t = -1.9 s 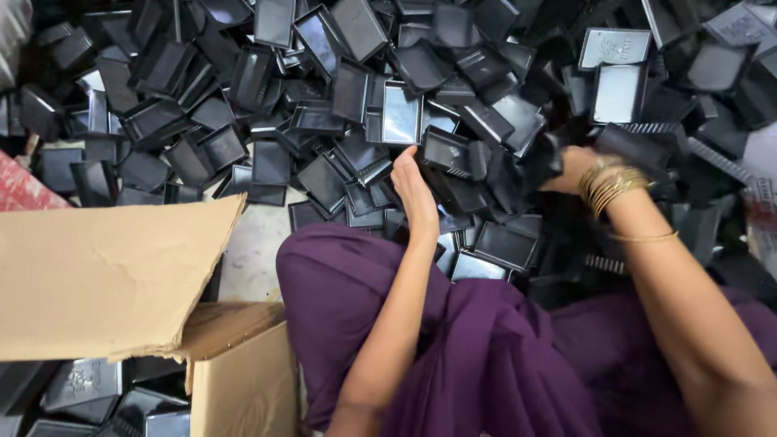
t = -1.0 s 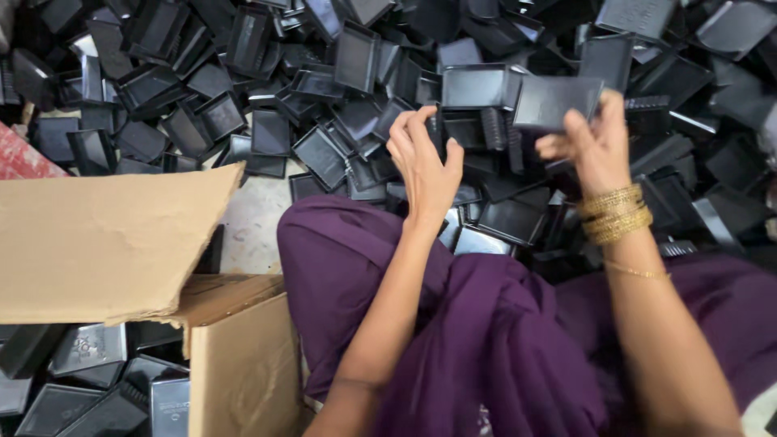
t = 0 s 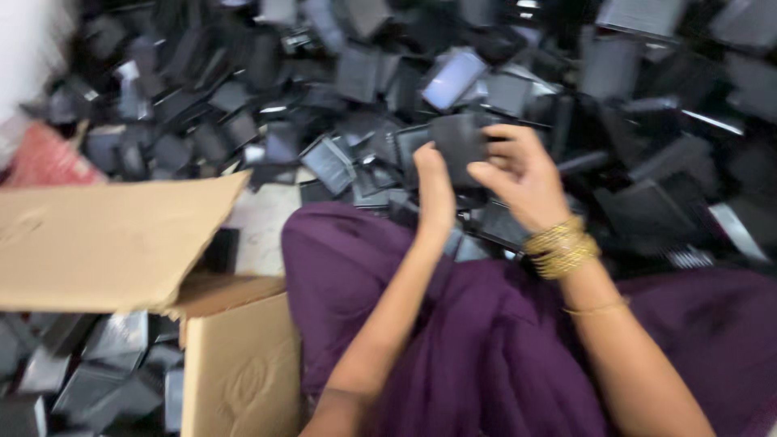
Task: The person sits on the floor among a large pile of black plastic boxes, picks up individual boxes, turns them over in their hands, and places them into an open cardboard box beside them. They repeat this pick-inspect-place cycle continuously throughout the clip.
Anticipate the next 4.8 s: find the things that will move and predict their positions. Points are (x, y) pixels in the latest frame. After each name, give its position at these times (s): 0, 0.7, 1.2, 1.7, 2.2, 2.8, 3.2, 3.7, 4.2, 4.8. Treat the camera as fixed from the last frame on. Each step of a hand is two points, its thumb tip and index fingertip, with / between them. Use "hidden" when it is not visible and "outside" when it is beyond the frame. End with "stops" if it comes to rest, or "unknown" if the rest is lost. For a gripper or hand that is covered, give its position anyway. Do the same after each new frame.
black plastic box half: (459, 146) (460, 148) (450, 157) (422, 185) hidden hidden hidden hidden hidden hidden
black plastic box half: (414, 148) (444, 149) hidden hidden hidden hidden hidden hidden hidden hidden
shiny black plastic box half: (453, 78) (453, 78) (453, 78) (453, 78) (453, 78) (437, 78) (478, 136) (481, 144) (451, 165) (426, 187)
black plastic box half: hidden hidden hidden (414, 154) (414, 154) (421, 148) (449, 173) (454, 166) hidden hidden
left hand: (433, 148)/(445, 136) (430, 143)/(448, 115) (402, 144)/(424, 127) (373, 150)/(396, 165) (333, 159)/(356, 147) (424, 163)/(393, 128) (430, 152)/(442, 130) (427, 144)/(448, 121) (420, 145)/(436, 118) (380, 139)/(407, 167)
right hand: (478, 171)/(491, 132) (457, 182)/(478, 126) (452, 192)/(473, 143) (432, 213)/(440, 187) (291, 226)/(266, 178) (461, 88)/(457, 82) (498, 133)/(502, 104) (468, 180)/(498, 122) (443, 198)/(459, 133) (440, 210)/(445, 184)

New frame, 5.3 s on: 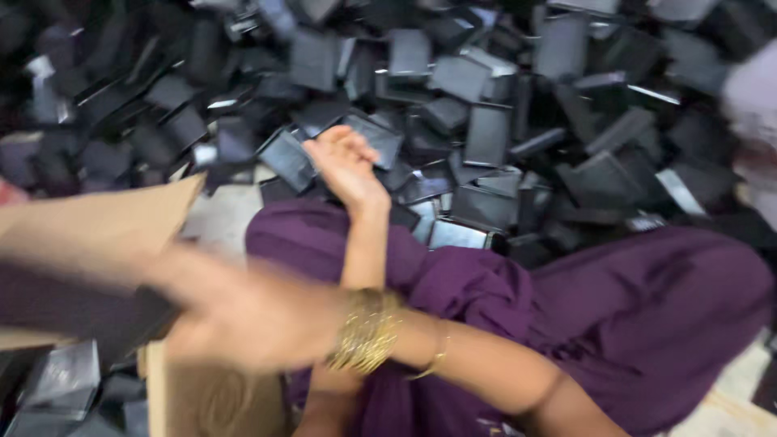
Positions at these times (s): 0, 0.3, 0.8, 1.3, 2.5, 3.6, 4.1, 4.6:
black plastic box half: hidden hidden (432, 141) (407, 160) hidden hidden hidden hidden
black plastic box half: (575, 112) (575, 112) (575, 100) (441, 144) (420, 146) hidden hidden hidden
left hand: (307, 144)/(337, 129) (321, 133)/(348, 131) (430, 159)/(433, 137) (394, 135)/(430, 121) (370, 136)/(402, 122) (311, 148)/(340, 141) (387, 123)/(404, 104) (389, 125)/(414, 104)
right hand: (214, 291)/(175, 233) (415, 159)/(416, 113) (578, 118)/(608, 86) (456, 153)/(457, 113) (429, 181)/(443, 135) (409, 165)/(419, 150) (495, 121)/(506, 109) (494, 138)/(520, 105)

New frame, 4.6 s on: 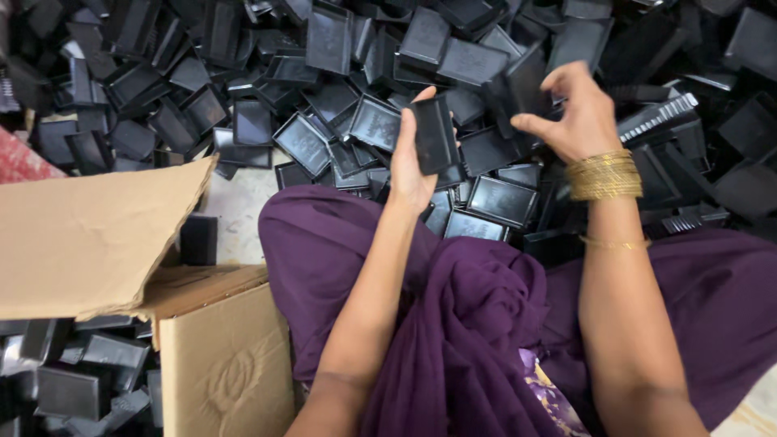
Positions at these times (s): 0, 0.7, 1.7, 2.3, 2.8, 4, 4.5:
black plastic box half: (522, 87) (443, 130) (189, 267) hidden hidden hidden hidden
black plastic box half: hidden (505, 103) (505, 103) (496, 100) (455, 105) (425, 144) hidden
black plastic box half: hidden hidden (446, 118) (459, 117) (429, 126) hidden hidden
left hand: (404, 109)/(431, 88) (408, 115)/(429, 90) (328, 129)/(372, 110) (479, 135)/(469, 100) (428, 121)/(422, 78) (405, 108)/(400, 130) outside/(122, 431)
right hand: (516, 125)/(547, 90) (438, 165)/(458, 106) (311, 266)/(282, 208) (493, 138)/(515, 108) (459, 145)/(477, 84) (434, 162)/(444, 135) (473, 158)/(459, 127)

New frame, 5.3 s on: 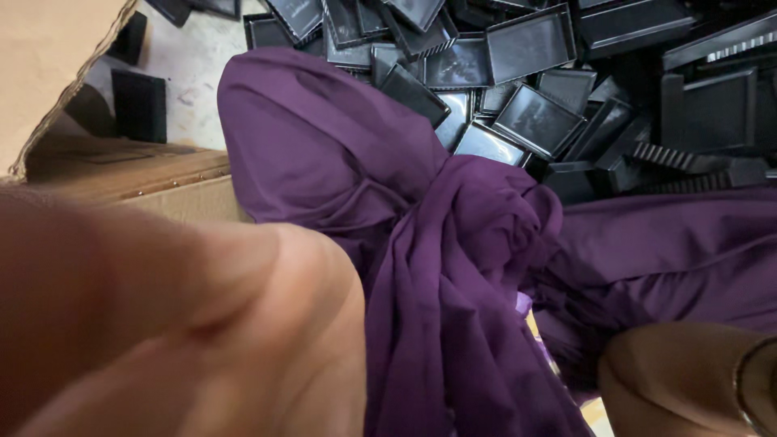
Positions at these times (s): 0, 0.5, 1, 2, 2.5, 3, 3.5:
left hand: outside/(263, 334) (362, 359)/(342, 251) (399, 126)/(380, 72) outside outside outside outside
right hand: (668, 170)/(680, 154) (665, 166)/(678, 155) (665, 207)/(677, 198) outside outside outside outside

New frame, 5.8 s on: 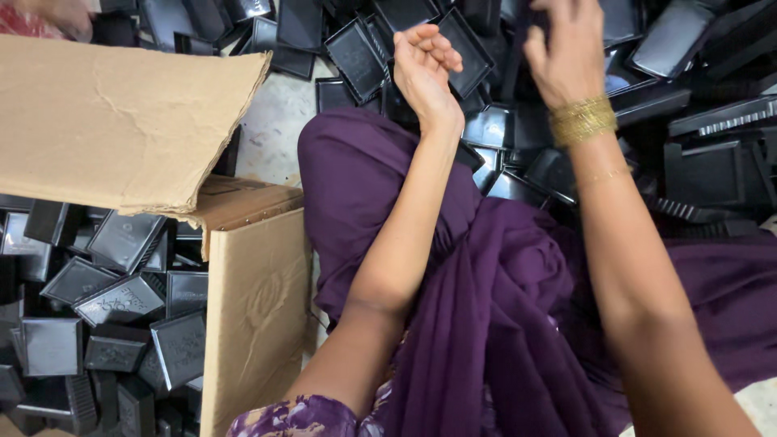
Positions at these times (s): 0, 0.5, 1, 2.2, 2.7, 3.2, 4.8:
black plastic box half: hidden (495, 39) (479, 44) (529, 83) (538, 89) (530, 84) hidden
left hand: (395, 37)/(430, 31) (414, 12)/outside (405, 13)/outside (496, 47)/(522, 30) (509, 53)/(532, 35) (513, 45)/(499, 6) (472, 28)/(500, 26)

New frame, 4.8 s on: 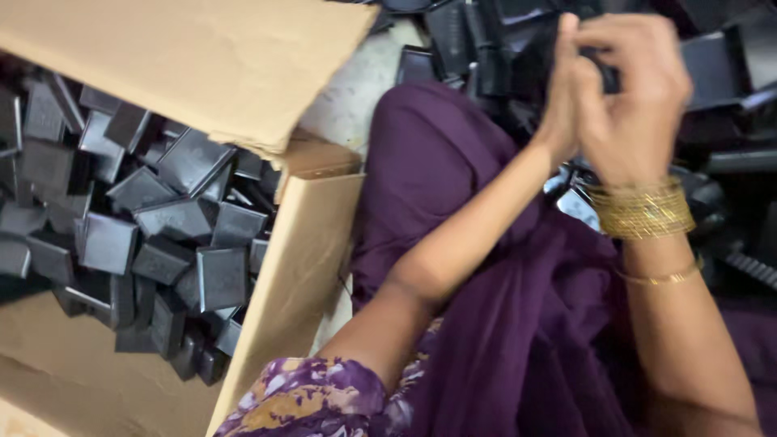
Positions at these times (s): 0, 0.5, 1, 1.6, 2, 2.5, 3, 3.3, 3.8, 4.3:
black plastic box half: (595, 70) (624, 73) (624, 80) (596, 67) (585, 78) (582, 68) hidden hidden hidden hidden
black plastic box half: hidden hidden hidden (705, 67) (632, 73) (622, 67) (619, 73) (604, 84) (589, 122) (209, 262)
left hand: (576, 27)/(604, 32) (611, 29)/(655, 53) (607, 40)/(649, 54) (562, 31)/(612, 18) (608, 42)/(621, 22) (571, 27)/(614, 21) (585, 40)/(615, 21) (557, 27)/(582, 31) (490, 25)/(545, 31) (481, 18)/(509, 15)
right hand: (571, 71)/(570, 48) (335, 32)/outside outside (654, 96)/(693, 66) (669, 76)/(672, 70) (609, 95)/(663, 38) (586, 114)/(649, 44) (594, 116)/(633, 74) (591, 135)/(624, 111) (571, 153)/(558, 110)

